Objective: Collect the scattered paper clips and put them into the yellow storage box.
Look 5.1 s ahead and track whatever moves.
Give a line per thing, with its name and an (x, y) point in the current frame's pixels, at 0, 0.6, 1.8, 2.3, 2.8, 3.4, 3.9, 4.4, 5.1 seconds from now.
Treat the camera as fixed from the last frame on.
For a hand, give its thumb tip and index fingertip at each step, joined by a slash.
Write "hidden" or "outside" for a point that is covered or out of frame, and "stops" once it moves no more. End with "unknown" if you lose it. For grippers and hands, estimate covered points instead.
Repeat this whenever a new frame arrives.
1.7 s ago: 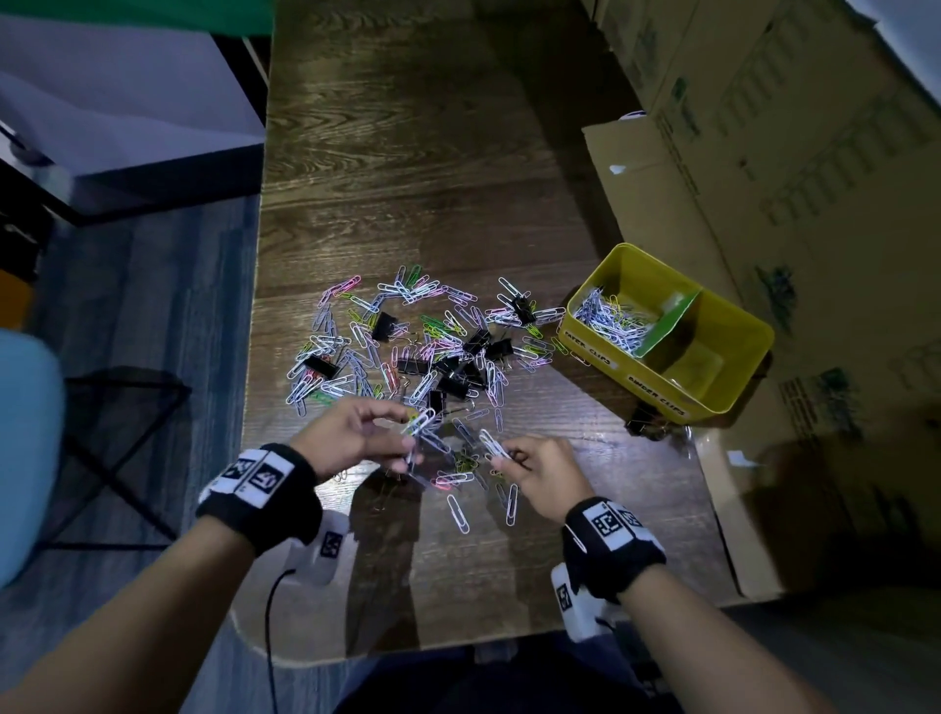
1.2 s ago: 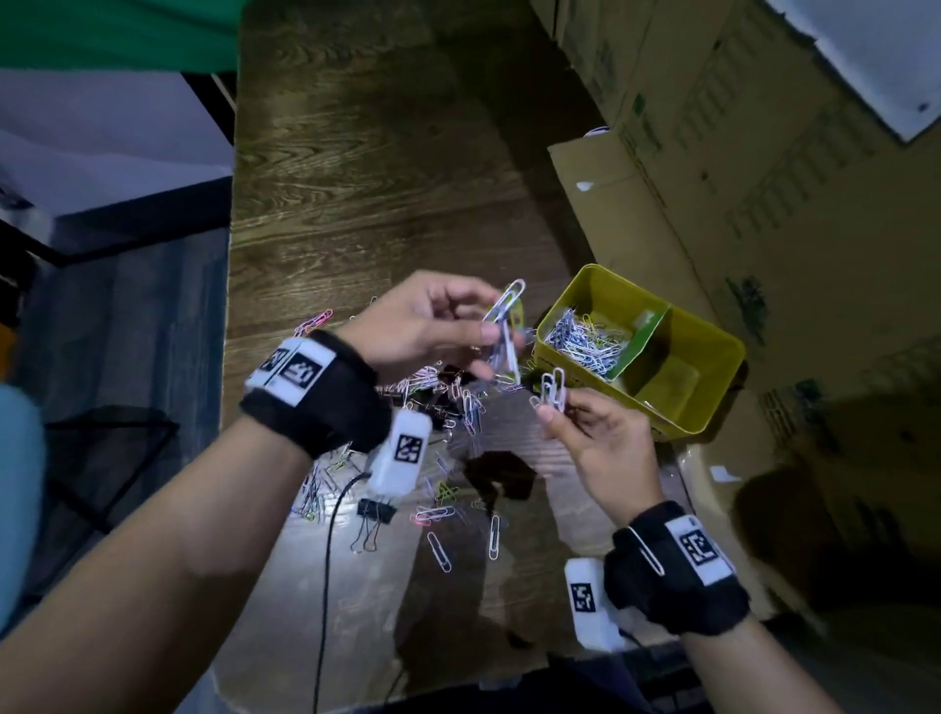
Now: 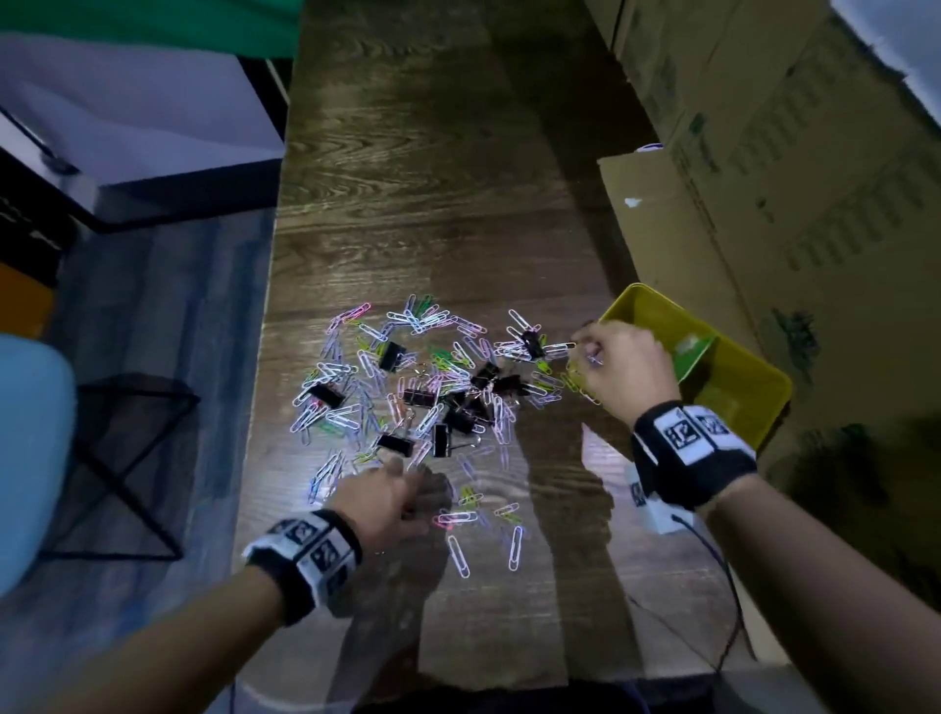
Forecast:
bunch of paper clips: hidden hidden (463, 518) (459, 521) (501, 481) (661, 355) (613, 338) hidden hidden
left hand: (424, 527)/(416, 485) (408, 404)/(397, 390) (463, 539)/(458, 493) (440, 529)/(456, 508) (440, 507)/(444, 487) (644, 341)/(647, 329) (536, 334)/(541, 332) (388, 471)/(392, 445) (410, 511)/(420, 477)
right hand: (576, 351)/(573, 343) (469, 561)/(479, 559) (464, 544)/(469, 487) (470, 534)/(468, 513) (498, 497)/(496, 484) (653, 374)/(664, 352) (623, 349)/(624, 334) (483, 401)/(475, 386) (421, 445)/(426, 426)

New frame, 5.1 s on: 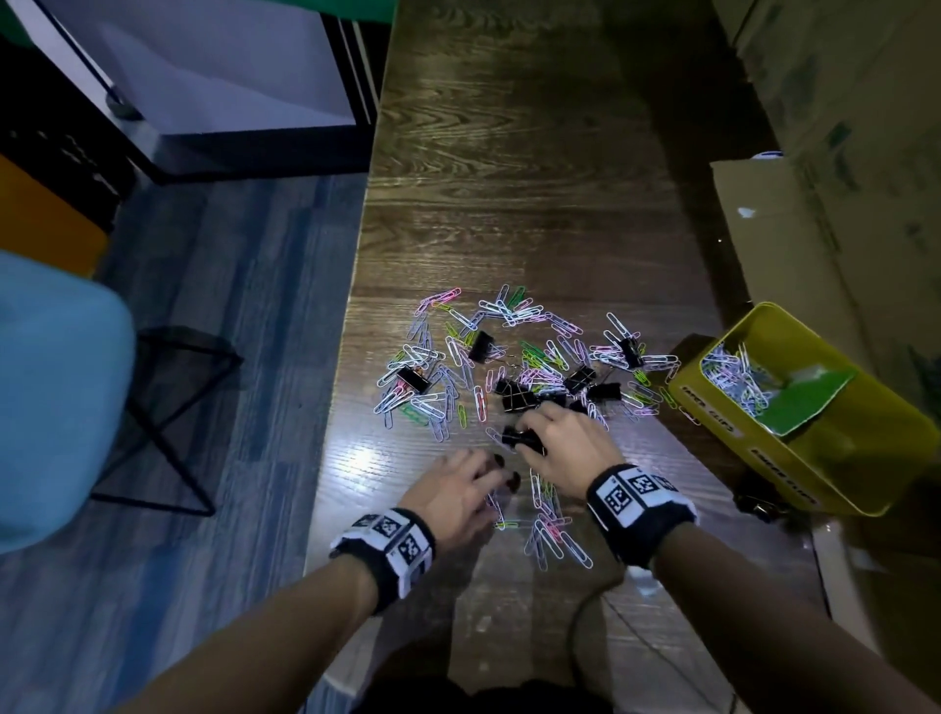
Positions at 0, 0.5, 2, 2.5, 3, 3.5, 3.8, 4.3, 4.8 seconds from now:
bunch of coloured paper clips: hidden (535, 529) (536, 521) (546, 523) (540, 529) (544, 505) (562, 438) (798, 363) (728, 359)
black binder clip: (413, 380) (417, 383) (454, 371) stops
black binder clip: (529, 440) (527, 435) (553, 456) stops
left hand: (499, 511)/(507, 476) (404, 398)/(407, 378) (530, 539)/(510, 475) (541, 548)/(539, 439) (534, 536)/(542, 487) (538, 510)/(544, 502) (573, 460)/(575, 449) (775, 369)/(774, 364) (693, 360)/(720, 354)
right hand: (517, 445)/(519, 425) (538, 440)/(533, 424) (562, 544)/(592, 484) (540, 567)/(574, 471) (551, 541)/(552, 494) (588, 524)/(568, 501) (637, 485)/(637, 461) (807, 384)/(832, 354) (755, 370)/(742, 355)

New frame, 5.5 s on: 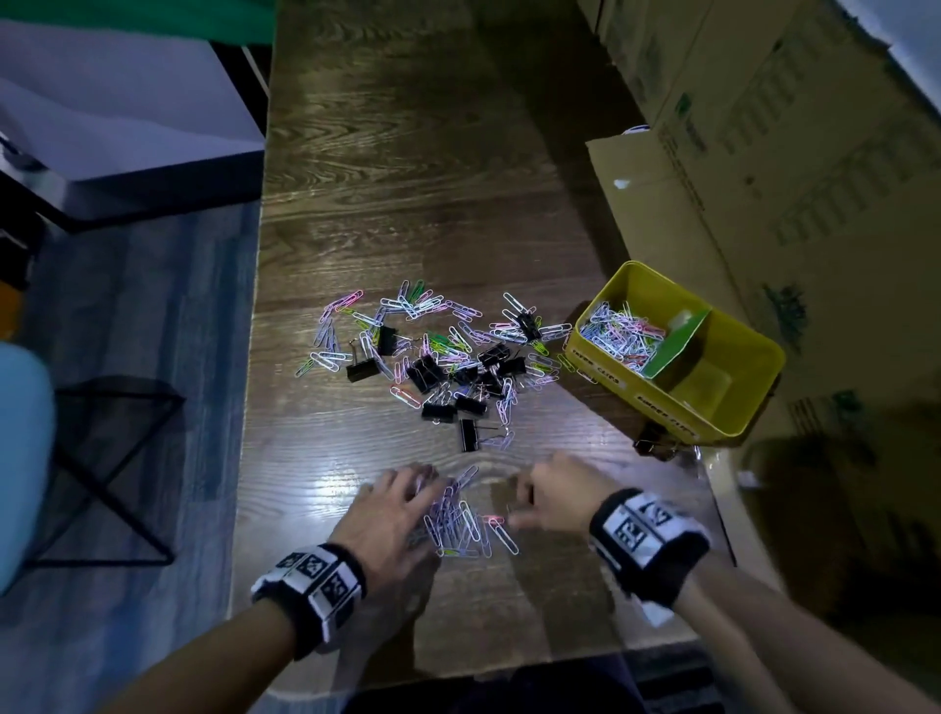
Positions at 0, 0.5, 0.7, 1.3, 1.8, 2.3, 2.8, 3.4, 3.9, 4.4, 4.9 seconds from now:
bunch of paper clips: (456, 523) (466, 507) (464, 500) (460, 494) (518, 419) (647, 293) hidden hidden hidden hidden hidden
bunch of coloured paper clips: hidden hidden hidden hidden (471, 501) (471, 501) (471, 501) (461, 517) (453, 526) (446, 515) (448, 528)
left hand: (438, 546)/(454, 481) (451, 533)/(458, 480) (450, 518)/(454, 485) (436, 510)/(441, 495) (496, 439)/(508, 412) (638, 314)/(636, 299) (558, 368)/(564, 370) (411, 535)/(460, 496) (435, 530)/(442, 488) (437, 539)/(436, 482) (439, 562)/(448, 544)
right hand: (509, 519)/(523, 501) (470, 536)/(477, 475) (481, 520)/(473, 494) (486, 505)/(477, 488) (553, 429)/(546, 407) (659, 296)/(670, 283) (596, 337)/(590, 327) (473, 551)/(477, 481) (448, 555)/(461, 482) (465, 535)/(460, 476) (467, 532)/(459, 522)

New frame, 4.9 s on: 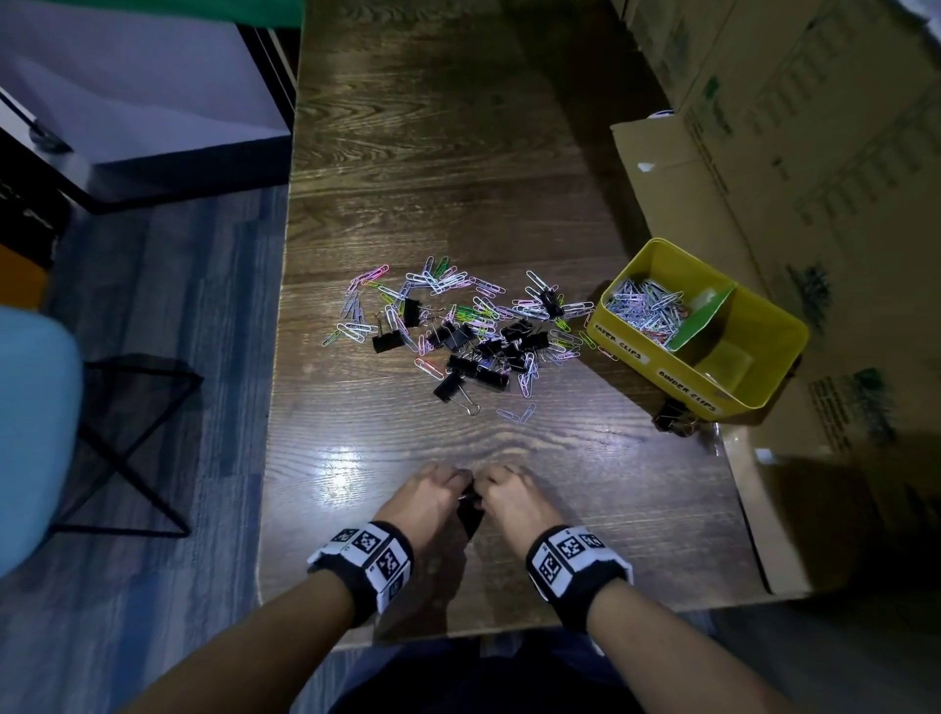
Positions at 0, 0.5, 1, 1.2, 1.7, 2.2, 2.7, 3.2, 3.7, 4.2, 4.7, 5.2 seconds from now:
bunch of coloured paper clips: (470, 493) (473, 495) (481, 477) (483, 456) (620, 322) (670, 280) hidden hidden hidden hidden hidden hidden
black binder clip: (387, 342) (387, 342) (387, 342) (387, 342) (387, 342) (387, 342) (387, 342) (387, 342) (388, 329) (417, 309) (445, 291) (445, 291)
black binder clip: (412, 312) (412, 312) (412, 312) (412, 312) (412, 312) (412, 312) (412, 312) (412, 312) (412, 312) (434, 316) (478, 251) (489, 262)
left hand: (461, 525)/(470, 508) (450, 508)/(458, 502) (458, 500)/(460, 491) (453, 459)/(449, 464) (598, 315)/(602, 314) (654, 305)/(658, 310) (417, 330)/(423, 323) (436, 403)/(443, 382) (384, 337)/(386, 319) (419, 328)/(424, 314) (471, 258)/(475, 245) (445, 265)/(454, 263)
right hand: (488, 498)/(480, 490) (518, 551)/(505, 527) (513, 479)/(508, 478) (507, 471)/(509, 470) (633, 364)/(630, 355) (669, 285)/(679, 282) (626, 282)/(626, 284) (459, 362)/(437, 311) (443, 356)/(439, 318) (454, 363)/(457, 317) (460, 366)/(464, 322) (438, 341)/(438, 309)

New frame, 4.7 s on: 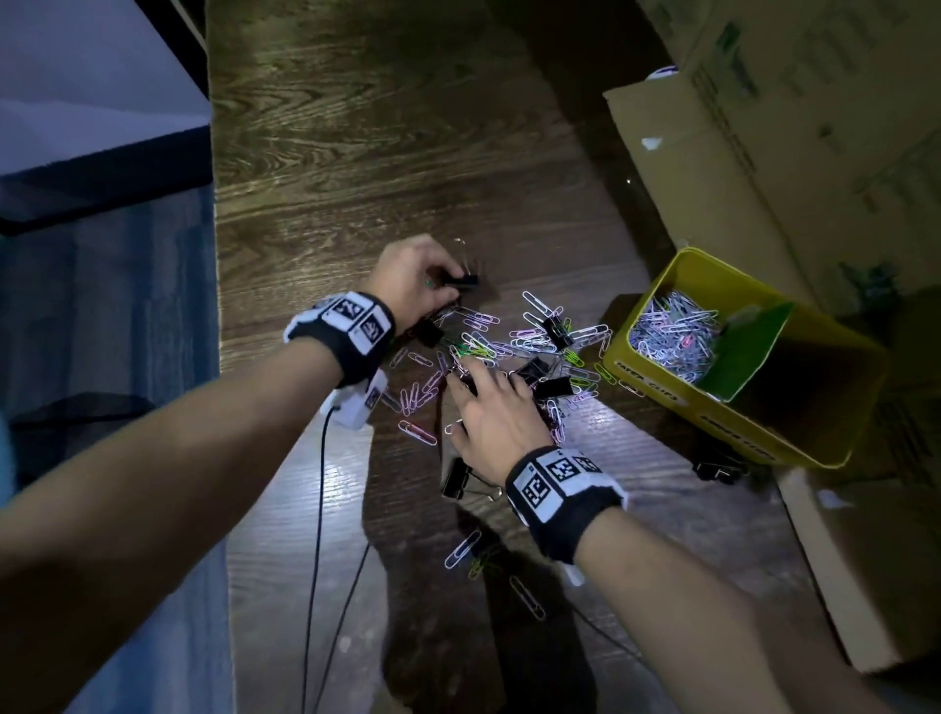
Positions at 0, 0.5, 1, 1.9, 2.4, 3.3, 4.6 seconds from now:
bunch of pink and white paper clips: hidden hidden hidden (404, 404) (432, 516) (489, 575) (491, 550)
black binder clip: (426, 333) (426, 333) (440, 332) (470, 315) stops
black binder clip: (456, 478) (456, 478) (456, 478) (444, 490) (464, 478) (499, 460) (499, 460)
left hand: (455, 291)/(457, 274) (422, 303)/(432, 290) (402, 318)/(415, 284) (395, 393)/(402, 351) (420, 486)/(431, 437) (491, 578)/(485, 513) (456, 568)/(463, 545)
right hand: (456, 429)/(453, 371) (425, 402)/(420, 359) (435, 365)/(432, 346) (438, 491)/(431, 462) (497, 481)/(493, 465) (515, 590)/(513, 564) (528, 552)/(523, 528)

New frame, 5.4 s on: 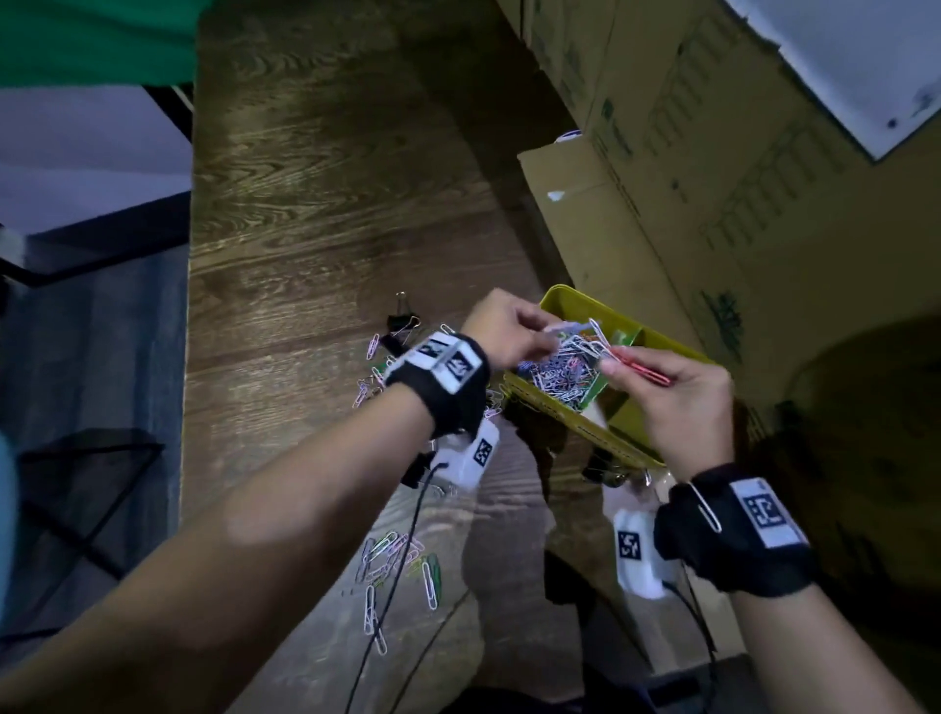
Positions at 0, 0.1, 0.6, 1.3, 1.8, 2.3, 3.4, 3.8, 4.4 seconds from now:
bunch of pink and white paper clips: (591, 342) (592, 341) (550, 343) hidden hidden hidden hidden hidden hidden
bunch of coloured paper clips: (394, 571) (394, 571) (394, 571) (357, 585) (353, 599) (352, 593) (432, 504) (519, 385) (546, 345)
left hand: (558, 343)/(562, 329) (561, 362)/(571, 348) (436, 428)/(466, 426) (368, 629)/(395, 530) (362, 627)/(371, 583) (354, 585)/(364, 564) (330, 552)/(339, 547) (474, 380)/(474, 376) (507, 361)/(515, 361)
right hand: (601, 364)/(616, 341) (599, 349)/(611, 329) (555, 360)/(554, 333) (384, 560)/(401, 503) (381, 607)/(376, 574) (413, 584)/(387, 563) (451, 506)/(445, 481) (540, 413)/(541, 380) (573, 356)/(568, 335)

